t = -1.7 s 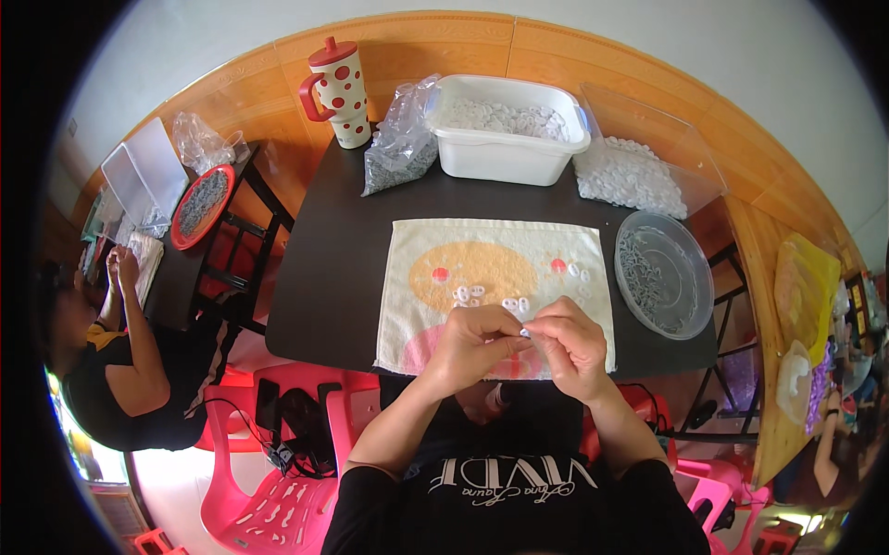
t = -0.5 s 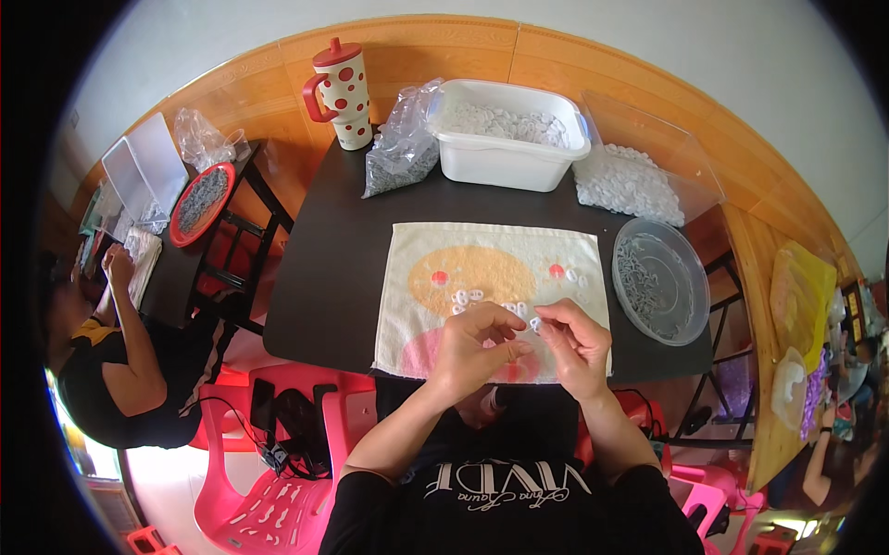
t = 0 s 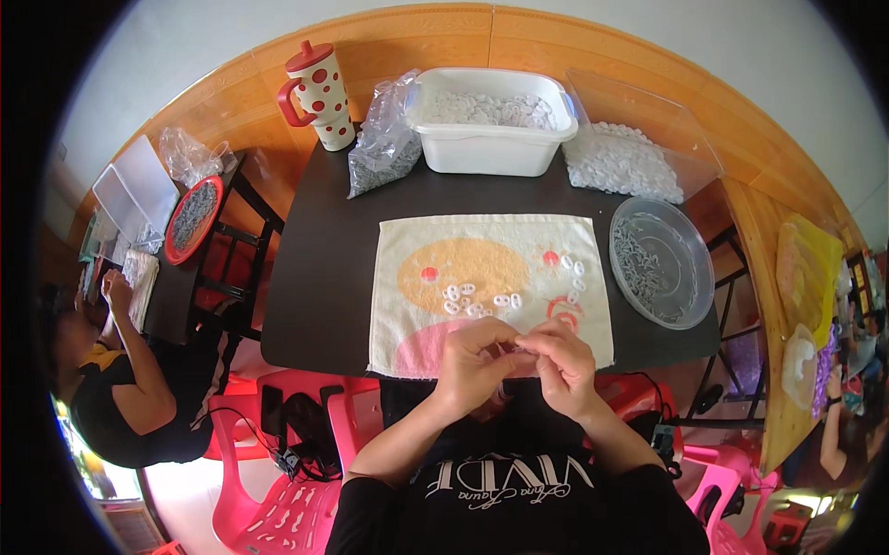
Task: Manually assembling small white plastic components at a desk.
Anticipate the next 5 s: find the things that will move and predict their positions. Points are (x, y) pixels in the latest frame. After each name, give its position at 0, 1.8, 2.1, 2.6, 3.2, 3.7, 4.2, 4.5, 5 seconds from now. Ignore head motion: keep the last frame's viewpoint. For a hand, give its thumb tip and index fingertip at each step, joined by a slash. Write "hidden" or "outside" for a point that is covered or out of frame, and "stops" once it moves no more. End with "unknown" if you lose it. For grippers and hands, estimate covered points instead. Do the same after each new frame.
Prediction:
small white plastic part: hidden (535, 310) (532, 313) (532, 314) (531, 318) (519, 325) (510, 331) stops
white oval plastic cap: hidden hidden hidden hidden (491, 301) (497, 305) (503, 309) stops
left hand: (521, 358)/(523, 341) (482, 335)/(486, 322) (469, 351)/(467, 341) (474, 316)/(486, 310) (478, 300)/(483, 286) (482, 308)/(487, 289) (487, 313)/(493, 297) (491, 317)/(494, 301) (495, 319)/(496, 305)
right hand: (536, 344)/(525, 336) (536, 315)/(537, 303) (533, 318)/(534, 305) (534, 318)/(535, 306) (532, 323)/(534, 310) (521, 332)/(523, 317) (514, 334)/(514, 323) stops

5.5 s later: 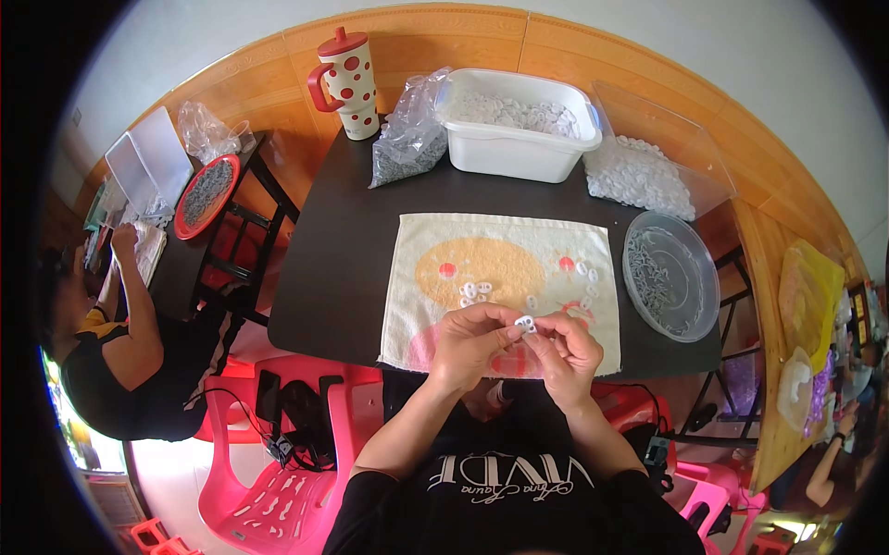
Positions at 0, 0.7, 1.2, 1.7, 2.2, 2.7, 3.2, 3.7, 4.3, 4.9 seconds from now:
small white plastic part: (529, 329) (522, 335) hidden hidden hidden (520, 338) hidden hidden hidden (687, 120)
left hand: (512, 328)/(516, 316) (507, 341)/(517, 327) (495, 356)/(516, 340) (498, 371)/(513, 349) (499, 374)/(509, 353) (508, 346)/(519, 325) (513, 355)/(524, 330) (504, 362)/(519, 344) (503, 359)/(518, 339) (459, 340)/(457, 316)
right hand: (527, 334)/(535, 320) (542, 341)/(532, 330) (534, 348)/(532, 349) (530, 371)/(525, 358) (527, 374)/(527, 365) (539, 336)/(527, 334) (531, 337)/(528, 337) (535, 346)/(532, 346) (531, 346)/(530, 346) (699, 135)/(698, 130)

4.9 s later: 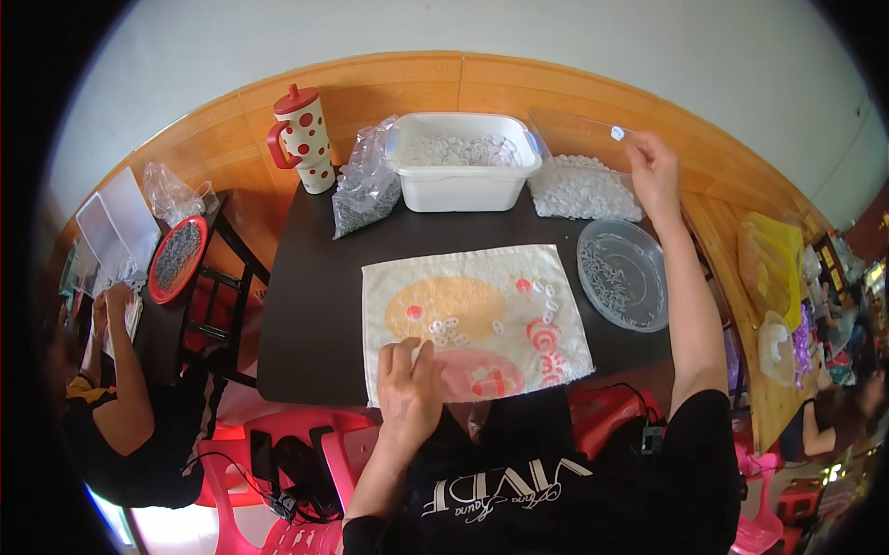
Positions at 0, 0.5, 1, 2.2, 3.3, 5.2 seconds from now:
small white plastic part: hidden hidden hidden (490, 339) (493, 352) (504, 351)
left hand: (439, 369)/(434, 347) (422, 353)/(404, 324) (430, 365)/(417, 338) (481, 340)/(487, 326) (487, 355)/(488, 351) (495, 358)/(495, 337)
right hand: (630, 144)/(628, 139) (537, 289)/(521, 274) (487, 333)/(480, 330) (521, 343)/(522, 334) (645, 272)/(641, 265) (511, 343)/(508, 340)

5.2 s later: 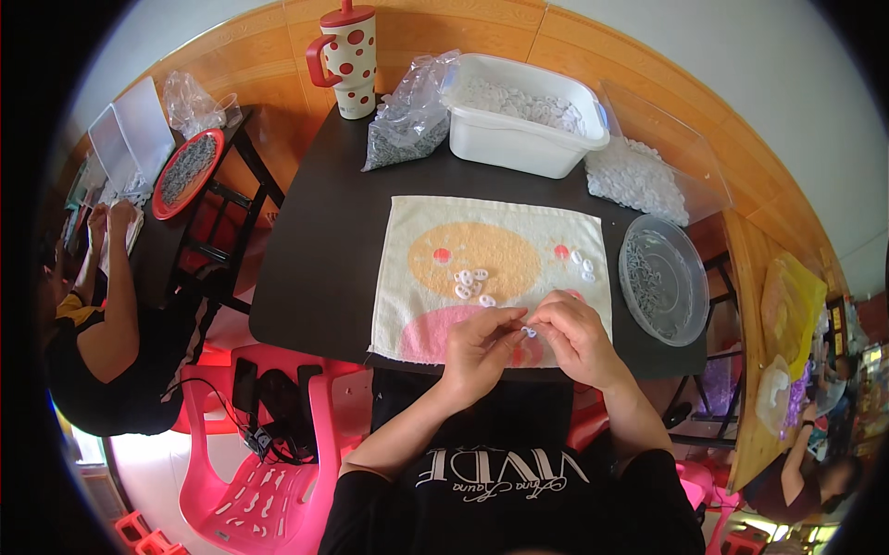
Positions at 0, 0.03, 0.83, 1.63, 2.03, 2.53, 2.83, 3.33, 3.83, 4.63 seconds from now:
small white plastic part: (529, 332) (529, 331) (485, 301) (496, 317) (499, 322) (502, 330) (501, 327) (501, 324) hidden hidden
white oval plastic cap: (488, 300) (488, 300) (488, 300) (511, 307) (522, 310) (504, 315) (501, 318) (498, 319) hidden hidden
left hand: (516, 335)/(522, 314) (516, 335)/(522, 314) (481, 318)/(481, 294) (484, 322)/(488, 303) (488, 328)/(492, 304) (494, 334)/(496, 298) (493, 333)/(496, 300) (490, 328)/(495, 304) (484, 328)/(496, 303) (476, 337)/(504, 302)
right hand: (539, 325)/(536, 322) (538, 325)/(536, 322) (567, 304)/(560, 295) (530, 321)/(517, 311) (532, 307)/(523, 300) (516, 311)/(509, 308) (515, 314)/(507, 309) (511, 326)/(504, 311) (507, 335)/(498, 323) (501, 356)/(499, 347)

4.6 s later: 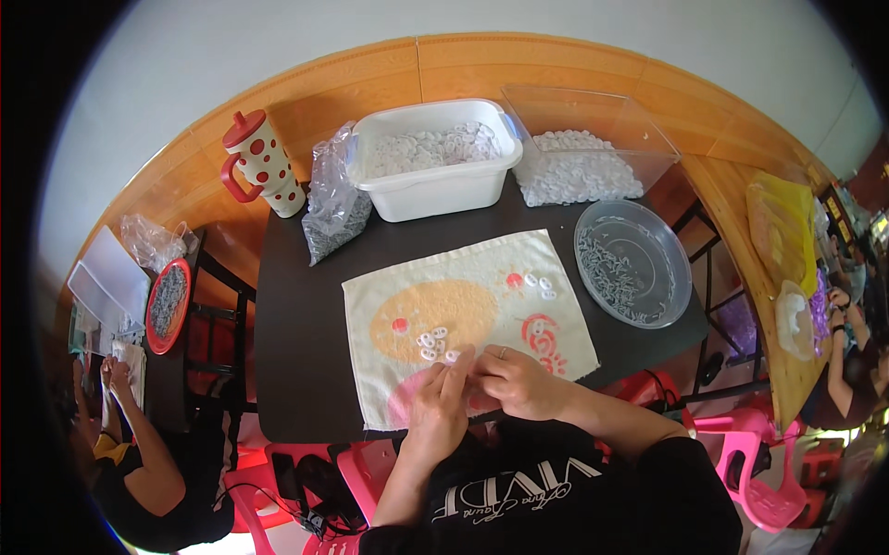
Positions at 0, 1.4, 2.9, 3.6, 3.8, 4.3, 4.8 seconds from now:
left hand: (457, 386)/(470, 348) (478, 393)/(482, 389) (471, 378)/(473, 376) (472, 380)/(476, 372) stops
right hand: (489, 395)/(484, 388) (462, 329)/(457, 327) (636, 270)/(633, 264) (634, 262)/(626, 252) (643, 264)/(635, 256) (634, 262)/(624, 254) (638, 256)/(631, 252)

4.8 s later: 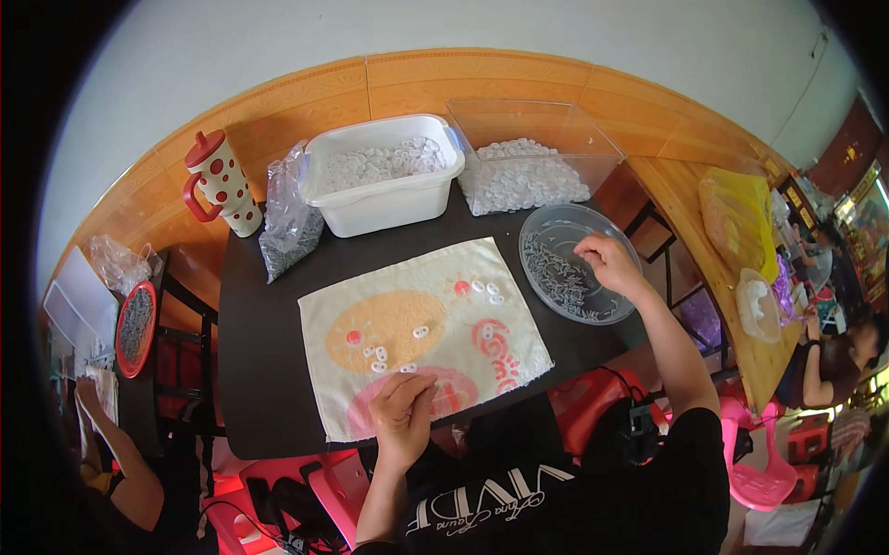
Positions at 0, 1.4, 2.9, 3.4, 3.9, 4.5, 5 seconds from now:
small metal spring: hidden hidden (585, 269) (578, 269) (568, 281) (432, 374) (438, 376)
right hand: (585, 257)/(578, 253) (583, 250)/(583, 253) (587, 258)/(580, 254) (583, 260)/(577, 257) (571, 274)/(574, 268) (437, 373)/(436, 373) (445, 372)/(443, 374)

